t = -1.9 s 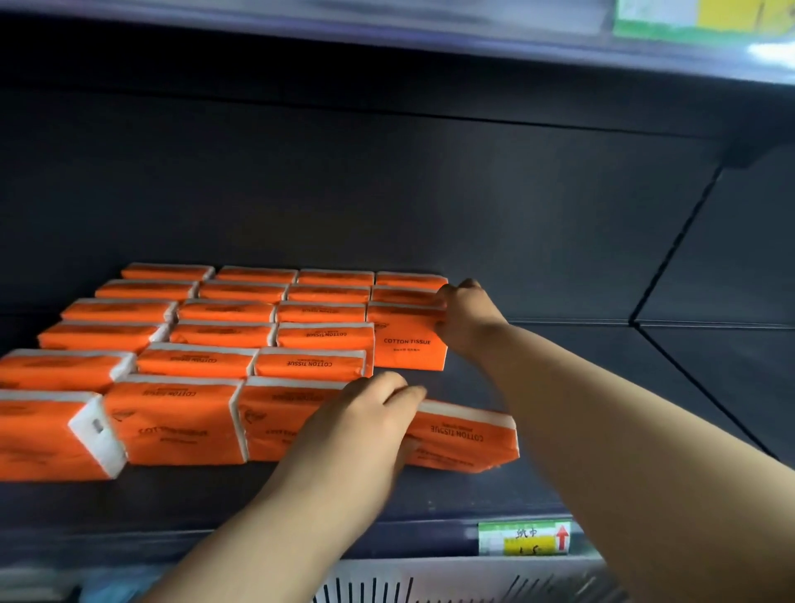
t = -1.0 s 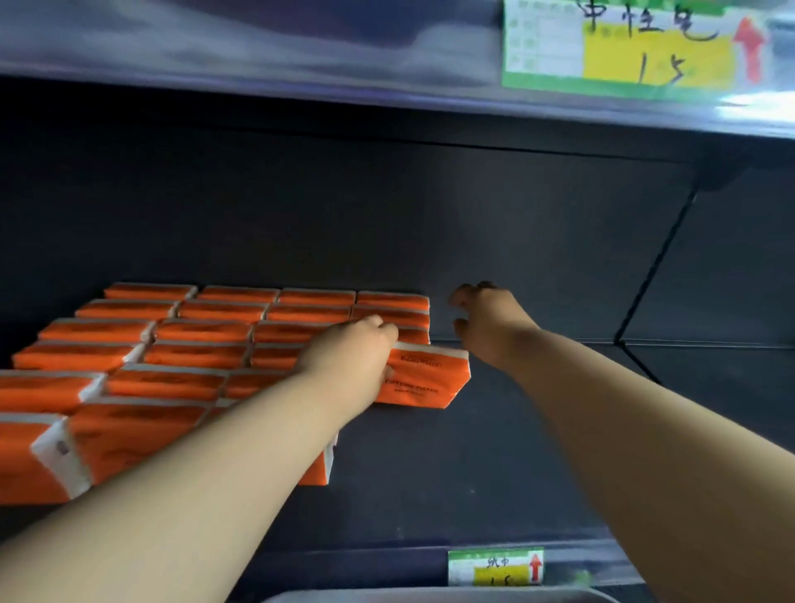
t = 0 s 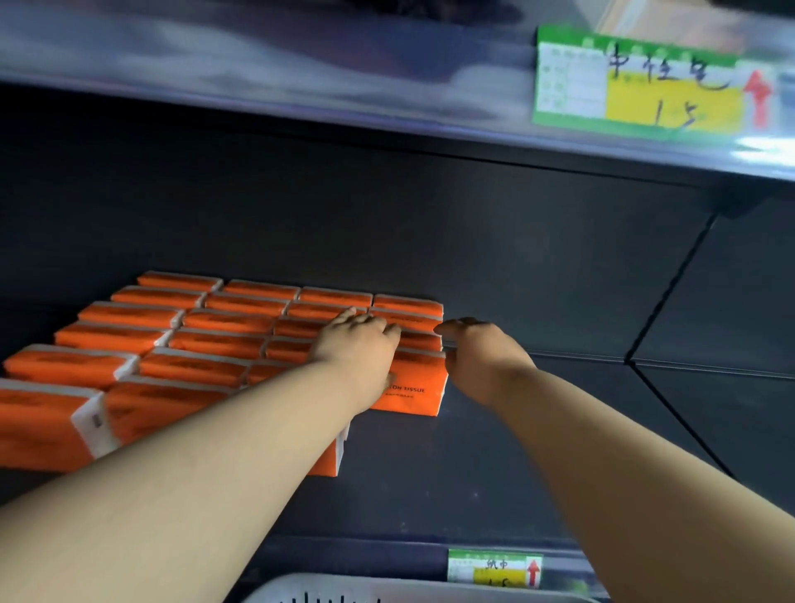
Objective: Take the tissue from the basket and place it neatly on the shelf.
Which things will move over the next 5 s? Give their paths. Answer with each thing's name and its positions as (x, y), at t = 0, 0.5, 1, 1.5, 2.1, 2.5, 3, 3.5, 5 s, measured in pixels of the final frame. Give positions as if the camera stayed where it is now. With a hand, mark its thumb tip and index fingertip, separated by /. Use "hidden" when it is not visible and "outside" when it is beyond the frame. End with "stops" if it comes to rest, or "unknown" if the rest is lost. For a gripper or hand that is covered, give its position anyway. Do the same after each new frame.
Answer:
orange tissue pack: (407, 382) (402, 362) stops
left hand: (403, 360)/(406, 307) (418, 463)/(418, 387) outside outside outside outside outside outside outside
right hand: (461, 350)/(433, 319) (461, 447)/(439, 396) outside outside outside outside outside outside outside

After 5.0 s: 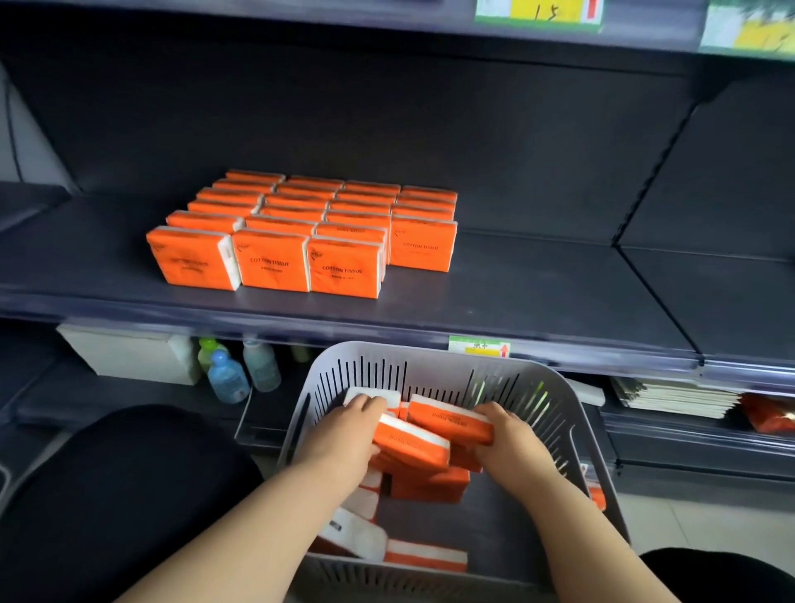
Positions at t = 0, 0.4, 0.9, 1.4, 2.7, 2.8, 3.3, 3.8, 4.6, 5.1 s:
orange tissue pack: (451, 423) (490, 327) (447, 239) (420, 248) (421, 238) stops
orange tissue pack: (410, 444) (434, 345) (430, 274) (425, 281) (432, 266) (432, 270) (420, 274) stops
left hand: (379, 438)/(387, 398) (406, 336)/(408, 294) (408, 270)/(408, 242) (403, 272)/(405, 240) (423, 255)/(417, 222) (425, 258)/(419, 225) (404, 260)/(403, 227) (406, 260)/(409, 221) (399, 374)/(406, 329) (384, 455)/(393, 412)
right hand: (474, 446)/(469, 411) (506, 364)/(514, 332) (478, 250)/(467, 239) (449, 247)/(441, 226) (472, 230)/(464, 231) (471, 233)/(463, 234) (458, 239)/(451, 234) (449, 246)/(448, 239) (425, 362)/(422, 335) (449, 458)/(446, 424)

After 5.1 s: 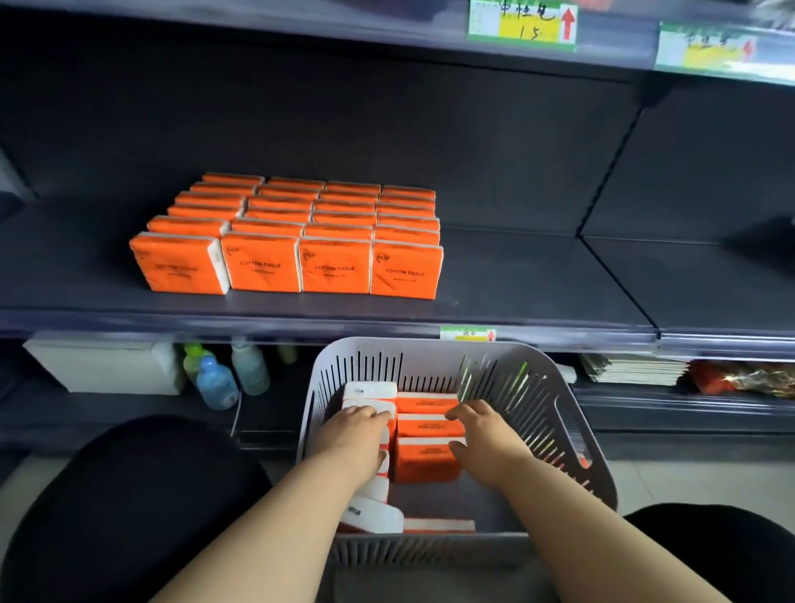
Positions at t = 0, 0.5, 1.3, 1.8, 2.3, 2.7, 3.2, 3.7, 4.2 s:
orange tissue pack: (429, 426) (429, 426) (429, 426) (440, 435) (469, 402) (504, 356) (519, 241) (478, 206) (459, 215)
orange tissue pack: (429, 459) (429, 459) (429, 459) (443, 476) (456, 443) (466, 409) (500, 320) (510, 276) (506, 278)
left hand: (389, 443)/(393, 403) (402, 443)/(413, 412) (410, 448)/(421, 438) (416, 445)/(429, 436) (429, 432)/(446, 410) (444, 395)/(459, 362) (472, 308)/(487, 276) (492, 244)/(498, 252) (482, 252)/(486, 268)
right hand: (450, 440)/(444, 410) (459, 442)/(451, 418) (451, 431)/(447, 423) (459, 437)/(463, 416) (494, 418)/(488, 390) (535, 369)/(532, 347) (551, 243)/(547, 224) (506, 200)/(496, 190) (486, 206)/(481, 191)

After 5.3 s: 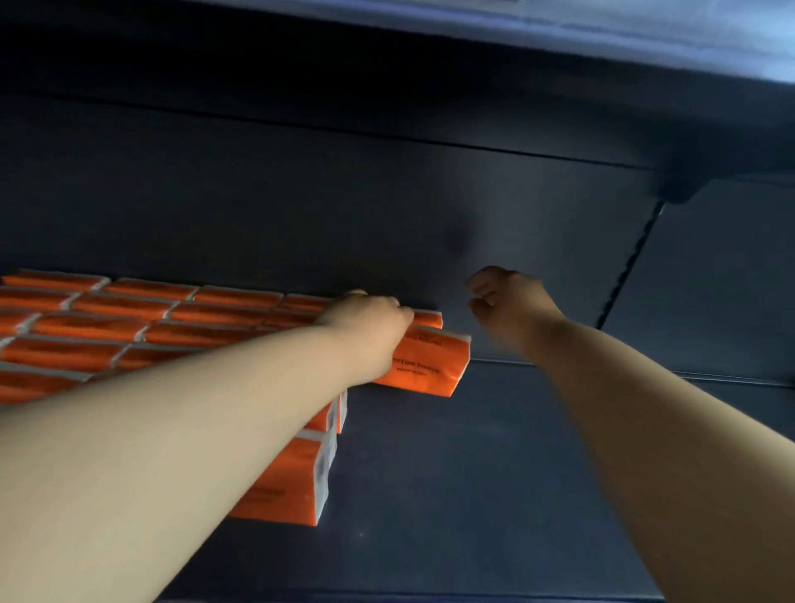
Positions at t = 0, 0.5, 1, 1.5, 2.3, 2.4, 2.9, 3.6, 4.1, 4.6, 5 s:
orange tissue pack: (422, 361) (406, 357) (404, 356) (401, 349) stops
left hand: (389, 333)/(403, 312) (374, 329)/(381, 326) (378, 328)/(392, 295) (359, 460)/(370, 371) outside outside outside outside outside outside outside
right hand: (475, 297)/(467, 284) (455, 321)/(444, 305) (455, 338)/(445, 307) (420, 438)/(404, 373) outside outside outside outside outside outside outside

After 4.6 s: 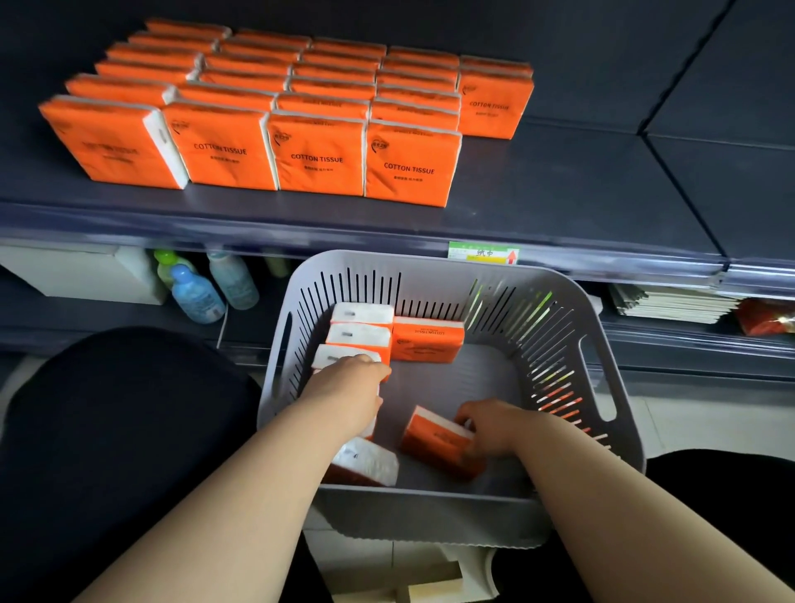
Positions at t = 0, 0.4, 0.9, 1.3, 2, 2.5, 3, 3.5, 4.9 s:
orange tissue pack: (442, 443) (460, 405) (456, 401) (456, 400) (475, 369) (535, 287) (538, 139) (494, 118) hidden
orange tissue pack: (427, 339) (427, 339) (436, 341) (444, 356) (432, 309) (425, 265) (437, 196) (450, 193) (541, 92)
left hand: (377, 389)/(387, 371) (395, 367)/(403, 349) (415, 340)/(419, 314) (423, 344)/(431, 324) (415, 310)/(420, 266) (408, 262)/(413, 199) (422, 194)/(428, 135) (417, 212)/(423, 155) (543, 71)/(543, 42)
right hand: (462, 455)/(455, 420) (465, 413)/(476, 393) (468, 429)/(472, 389) (466, 419)/(476, 377) (503, 378)/(500, 345) (563, 298)/(566, 263) (577, 136)/(571, 113) (528, 102)/(522, 78) (596, 59)/(580, 62)

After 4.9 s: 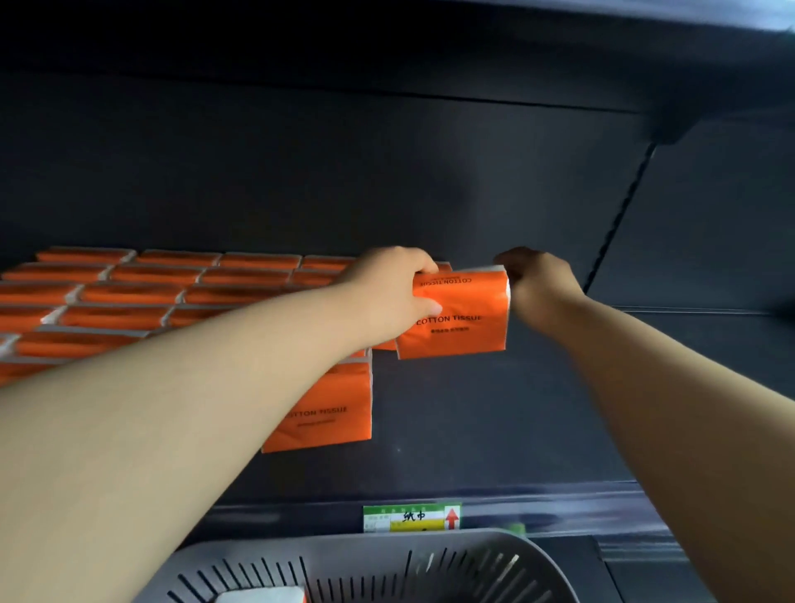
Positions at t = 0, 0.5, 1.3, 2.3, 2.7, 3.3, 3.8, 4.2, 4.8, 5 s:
orange tissue pack: (323, 405) (323, 405) (323, 405) (323, 405) (308, 402) (301, 409) stops
orange tissue pack: (452, 312) (427, 343) (415, 342) stops
left hand: (445, 302)/(442, 270) (403, 323)/(407, 301) (386, 318)/(398, 264) (294, 483)/(325, 402) (244, 467)/(269, 396) (231, 534)/(257, 444) outside outside outside outside
right hand: (507, 272)/(492, 272) (482, 307)/(463, 293) (461, 305)/(451, 296) (372, 425)/(367, 404) (348, 434)/(352, 416) (362, 499)/(366, 436) outside outside outside outside

